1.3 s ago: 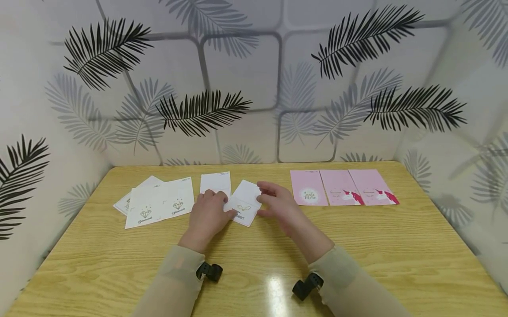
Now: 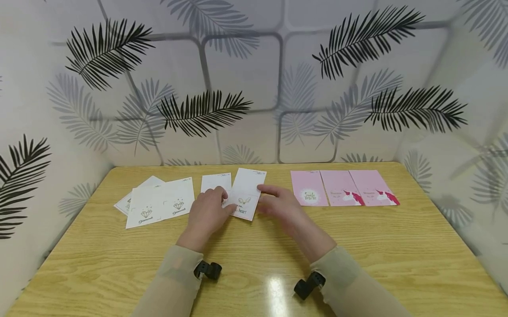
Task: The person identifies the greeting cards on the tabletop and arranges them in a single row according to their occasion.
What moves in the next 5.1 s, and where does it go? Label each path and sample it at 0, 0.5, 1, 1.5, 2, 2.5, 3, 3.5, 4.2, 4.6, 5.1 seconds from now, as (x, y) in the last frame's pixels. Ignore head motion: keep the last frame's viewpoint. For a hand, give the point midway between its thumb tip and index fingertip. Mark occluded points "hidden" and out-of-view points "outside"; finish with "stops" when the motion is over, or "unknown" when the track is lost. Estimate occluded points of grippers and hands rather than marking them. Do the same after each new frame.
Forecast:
white greeting card with heart lettering: (246, 194) (254, 187) (270, 178) (275, 180) (275, 186) stops
left hand: (234, 201) (239, 194) (256, 186) (264, 187) (265, 190) (265, 191) (265, 193) (265, 194) (264, 192) (256, 185) (221, 184)
right hand: (259, 191) (268, 184) (285, 177) (289, 181) (287, 188) (285, 190) (285, 190) (282, 193) (283, 191) (283, 185) (272, 181)

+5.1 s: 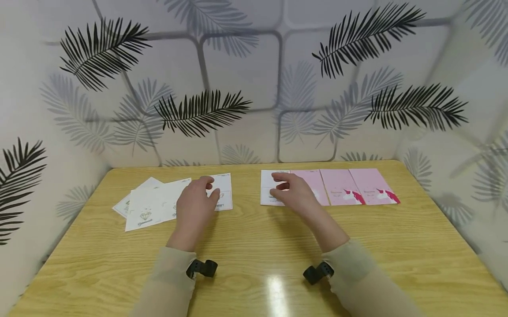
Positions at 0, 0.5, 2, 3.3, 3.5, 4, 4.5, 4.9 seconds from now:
white greeting card with heart lettering: (221, 190) (221, 190) (215, 193) (215, 191) (215, 190) (215, 185) (225, 175) (237, 172)
left hand: (221, 185) (205, 191) (209, 199) (209, 200) (210, 200) (209, 195) (218, 185) (229, 181)
right hand: (272, 181) (249, 186) (230, 195) (229, 193) (228, 196) (228, 196) (239, 189) (251, 185)

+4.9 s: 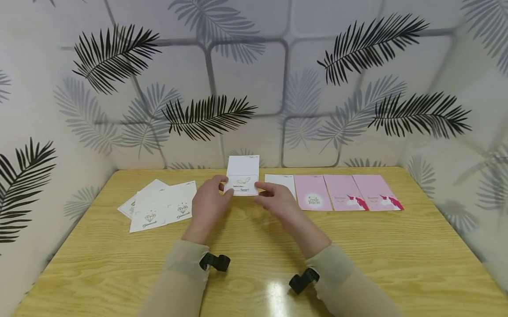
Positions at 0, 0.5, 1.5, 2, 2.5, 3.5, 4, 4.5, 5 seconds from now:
white greeting card with heart lettering: (242, 175) (248, 184) (249, 190) stops
left hand: (233, 184) (238, 189) (240, 195) (240, 195) (239, 195) (238, 194) (214, 190) (184, 197) (178, 202)
right hand: (255, 189) (259, 191) (258, 194) (258, 194) (256, 198) (256, 197) (244, 193) (221, 196) (211, 198)

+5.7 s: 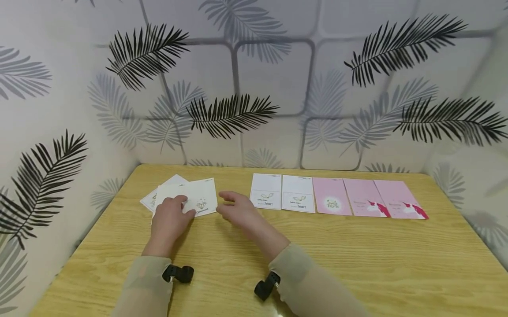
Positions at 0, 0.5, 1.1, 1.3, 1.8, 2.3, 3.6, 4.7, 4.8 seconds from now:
cream greeting card with diamond drawing: (201, 197) (201, 197) (202, 197) (202, 196) (204, 194) (205, 193) (232, 182) (235, 187) (235, 187)
left hand: (196, 202) (197, 202) (197, 202) (197, 202) (197, 203) (197, 201) (224, 186) (225, 192) (225, 192)
right hand: (222, 197) (220, 197) (220, 197) (220, 198) (218, 201) (217, 204) (245, 192) stops

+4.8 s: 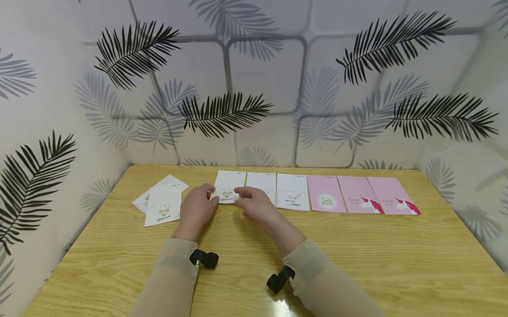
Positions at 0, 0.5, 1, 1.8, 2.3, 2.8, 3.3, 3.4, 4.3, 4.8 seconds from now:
cream greeting card with diamond drawing: (164, 205) (164, 205) (164, 205) (164, 205) (141, 204) (141, 203) (142, 199) (142, 199) (128, 201) (124, 200)
white thank-you card with gold lettering: (156, 188) (156, 188) (156, 188) (156, 188) (160, 185) (158, 185) (153, 183) (149, 183) (140, 191) (140, 191)
left hand: (220, 192) (220, 193) (219, 194) (189, 185) (163, 188) (160, 191) (160, 197) stops
right hand: (237, 193) (233, 197) (231, 198) (224, 197) (205, 200) (190, 203) (184, 205) (184, 205) (179, 199) (183, 199)

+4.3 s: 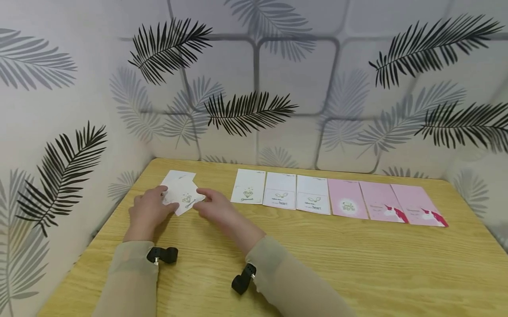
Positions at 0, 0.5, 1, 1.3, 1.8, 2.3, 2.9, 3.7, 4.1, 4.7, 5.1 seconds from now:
cream greeting card with diamond drawing: (184, 195) (182, 194) (183, 194) (185, 191) (207, 177) (221, 172) (222, 177) (222, 182) stops
left hand: (180, 194) (179, 194) (179, 194) (180, 191) (198, 184) (208, 176) (209, 181) (212, 188) (213, 188) unknown
right hand: (201, 195) (204, 195) (203, 197) (204, 198) (216, 192) (229, 187) (229, 190) (224, 194) stops

